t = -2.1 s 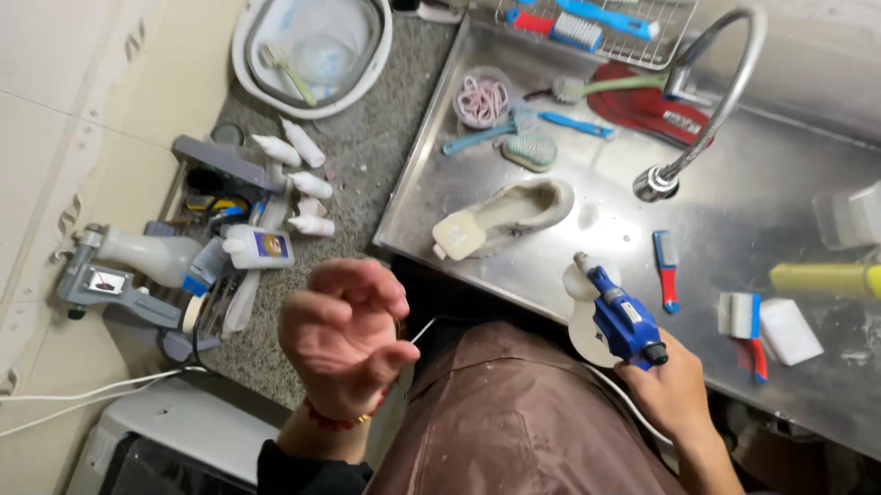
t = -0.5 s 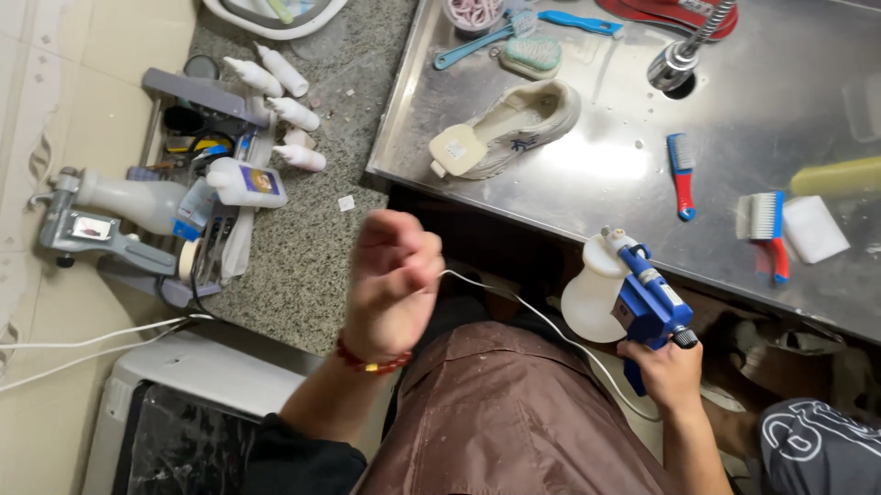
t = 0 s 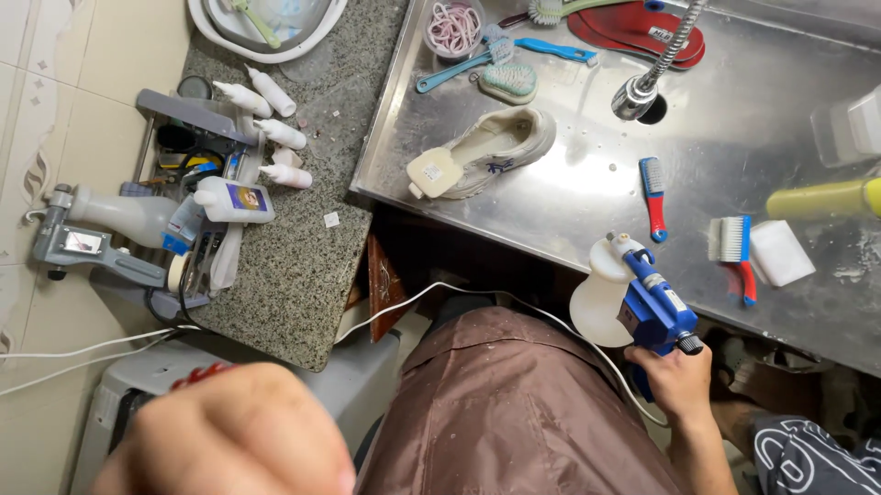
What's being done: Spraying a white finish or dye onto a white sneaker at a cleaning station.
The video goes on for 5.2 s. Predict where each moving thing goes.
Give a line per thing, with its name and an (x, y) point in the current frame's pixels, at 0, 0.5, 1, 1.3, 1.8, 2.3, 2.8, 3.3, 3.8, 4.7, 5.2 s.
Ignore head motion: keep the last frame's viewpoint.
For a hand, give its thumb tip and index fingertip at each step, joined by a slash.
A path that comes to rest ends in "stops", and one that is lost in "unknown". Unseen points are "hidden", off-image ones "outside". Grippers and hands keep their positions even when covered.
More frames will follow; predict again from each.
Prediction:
blue spray gun with white bottle: (650, 304) (649, 283) (639, 278) (642, 278) (624, 265) (601, 244) (601, 233) (603, 237) (603, 244) (620, 260) (606, 258)
left hand: outside (473, 244)/(443, 207) (475, 282)/(437, 236) (479, 289)/(446, 241) (448, 255)/(419, 228) (409, 275)/(362, 248) (389, 292)/(342, 252) (388, 301)/(340, 273) (392, 288)/(367, 284) (401, 164)/(389, 142) (472, 200)/(452, 151)
right hand: (633, 349)/(639, 338) (640, 327)/(648, 323) (630, 323)/(636, 305) (631, 322)/(638, 304) (613, 312)/(618, 290) (594, 294)/(597, 275) (589, 279)/(595, 262) (589, 283)/(590, 276) (585, 281)/(587, 270) (589, 292)/(599, 286) (582, 289)/(595, 281)

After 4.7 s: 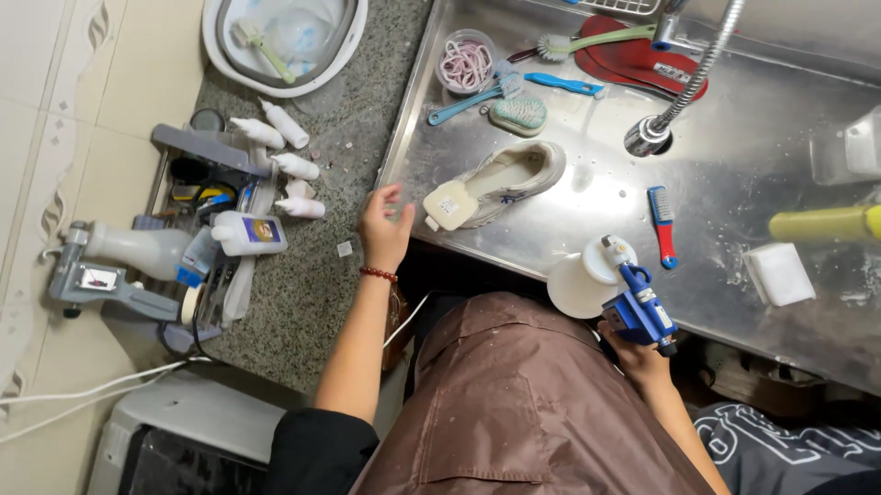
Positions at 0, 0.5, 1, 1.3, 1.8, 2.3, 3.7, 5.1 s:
white sneaker with blue logo: (498, 184) (502, 197) (459, 178) (473, 206) (482, 205) (486, 215) (530, 206) (526, 181)
blue spray gun with white bottle: (632, 300) (620, 300) (619, 301) (615, 302) (621, 303) (617, 307) (592, 306) (590, 302)
left hand: (411, 208)/(398, 186) (481, 240)/(460, 192) (427, 215)/(415, 200) (452, 253)/(426, 207) (413, 226)/(398, 199) (467, 207)/(472, 195) (497, 215)/(515, 189) (499, 209)/(500, 168)
right hand: (602, 332)/(611, 325) (597, 332)/(610, 323) (600, 341)/(612, 334) (596, 340)/(607, 329) (604, 342)/(615, 333) (602, 344)/(614, 328) (598, 355)/(608, 326) (598, 346)/(607, 319)

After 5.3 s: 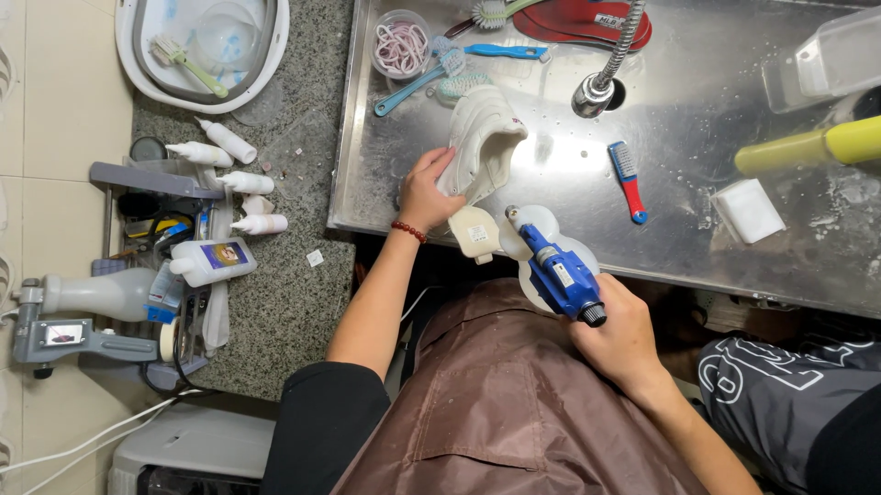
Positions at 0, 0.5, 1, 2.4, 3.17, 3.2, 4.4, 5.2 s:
white sneaker with blue logo: (478, 161) (478, 159) (471, 162) (454, 169) (459, 169) (459, 169) (457, 166) (456, 162)
blue spray gun with white bottle: (556, 272) (561, 261) (582, 255) (572, 244) (569, 237) (569, 237) (579, 245) (567, 260)
left hand: (460, 194)/(454, 149) (458, 198)/(453, 152) (453, 202)/(447, 156) (451, 201)/(430, 165) stops
right hand: (569, 316)/(574, 287) (569, 307)/(580, 281) (584, 299)/(586, 275) (574, 290)/(581, 269) (575, 284)/(581, 263) (574, 284)/(581, 263) (583, 291)/(588, 273) (574, 308)/(583, 280)

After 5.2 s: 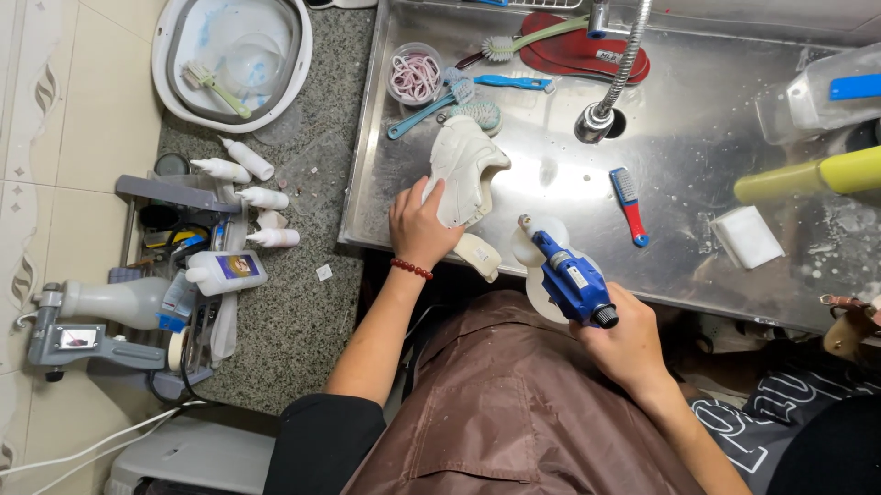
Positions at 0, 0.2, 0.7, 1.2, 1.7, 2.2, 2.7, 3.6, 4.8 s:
white sneaker with blue logo: (463, 179) (461, 179) (465, 178) (464, 179) (463, 175) (464, 176) (465, 178) (469, 207) (458, 161)
left hand: (459, 222)/(442, 184) (459, 222)/(441, 184) (459, 222)/(443, 185) (460, 223)/(443, 186) (458, 220)/(441, 182) (461, 221)/(442, 183) (458, 222)/(442, 185) (437, 200)/(452, 198) (449, 203)/(432, 163)

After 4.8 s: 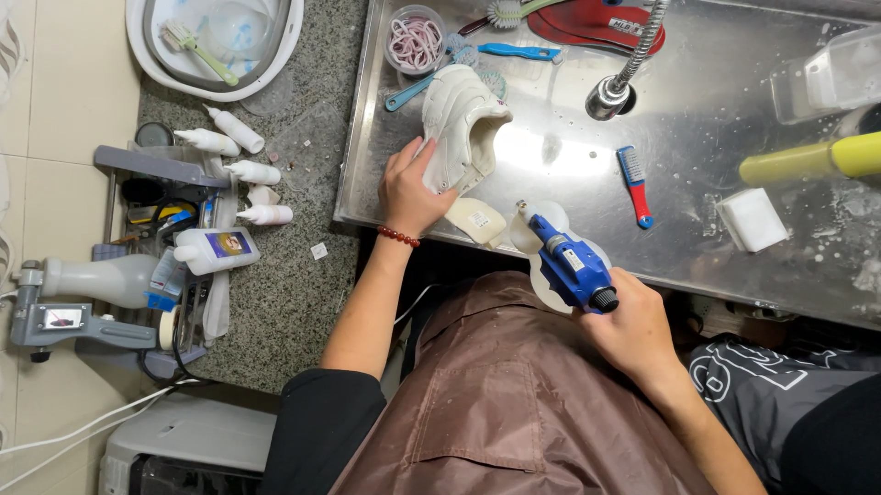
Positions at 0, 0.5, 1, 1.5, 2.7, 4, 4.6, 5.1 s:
white sneaker with blue logo: (461, 140) (461, 136) (463, 140) (472, 150) (474, 194) stops
blue spray gun with white bottle: (567, 263) (573, 260) (578, 258) (583, 252) (570, 258) (570, 259) (570, 260) (582, 252)
left hand: (451, 185)/(433, 141) (449, 186)/(431, 141) (447, 187)/(433, 143) (448, 195)/(439, 151) (433, 182)/(442, 185) (434, 184)/(446, 188) (436, 188)/(449, 192) (434, 193)/(449, 195)

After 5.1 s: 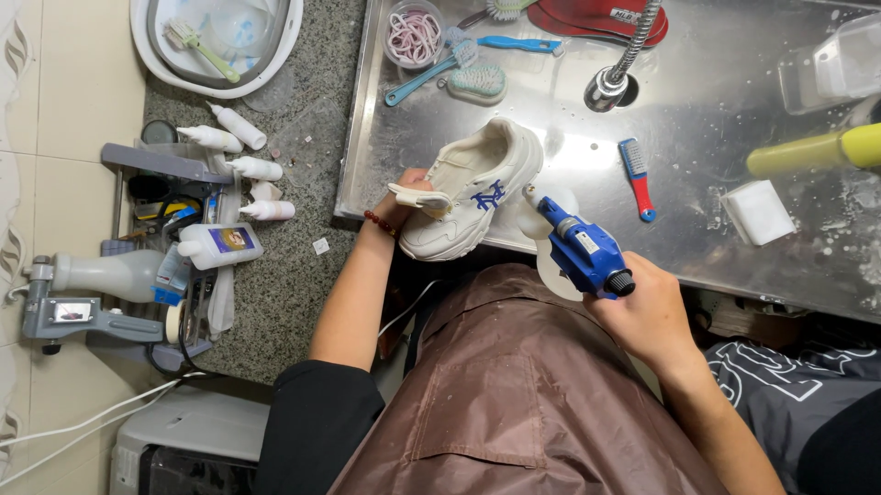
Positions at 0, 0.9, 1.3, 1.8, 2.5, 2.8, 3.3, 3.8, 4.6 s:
white sneaker with blue logo: (469, 190) (468, 200) (467, 194) (469, 192) (468, 159) (467, 150) stops
blue spray gun with white bottle: (581, 247) (591, 237) (597, 236) (593, 233) (599, 255) (599, 260) stops
left hand: (433, 190)/(448, 191) (435, 199)/(451, 198) (444, 196)/(460, 186) (452, 196)/(457, 174) (435, 190)/(439, 150) (441, 194)/(433, 148) (444, 196)/(430, 145) stops
right hand: (592, 294)/(600, 273) (596, 282)/(606, 263) (596, 279)/(602, 256) (592, 275)/(601, 255) (595, 293)/(599, 271) (599, 306)/(602, 272) (596, 306)/(598, 276) (599, 307)/(604, 274) (598, 308)/(606, 282)

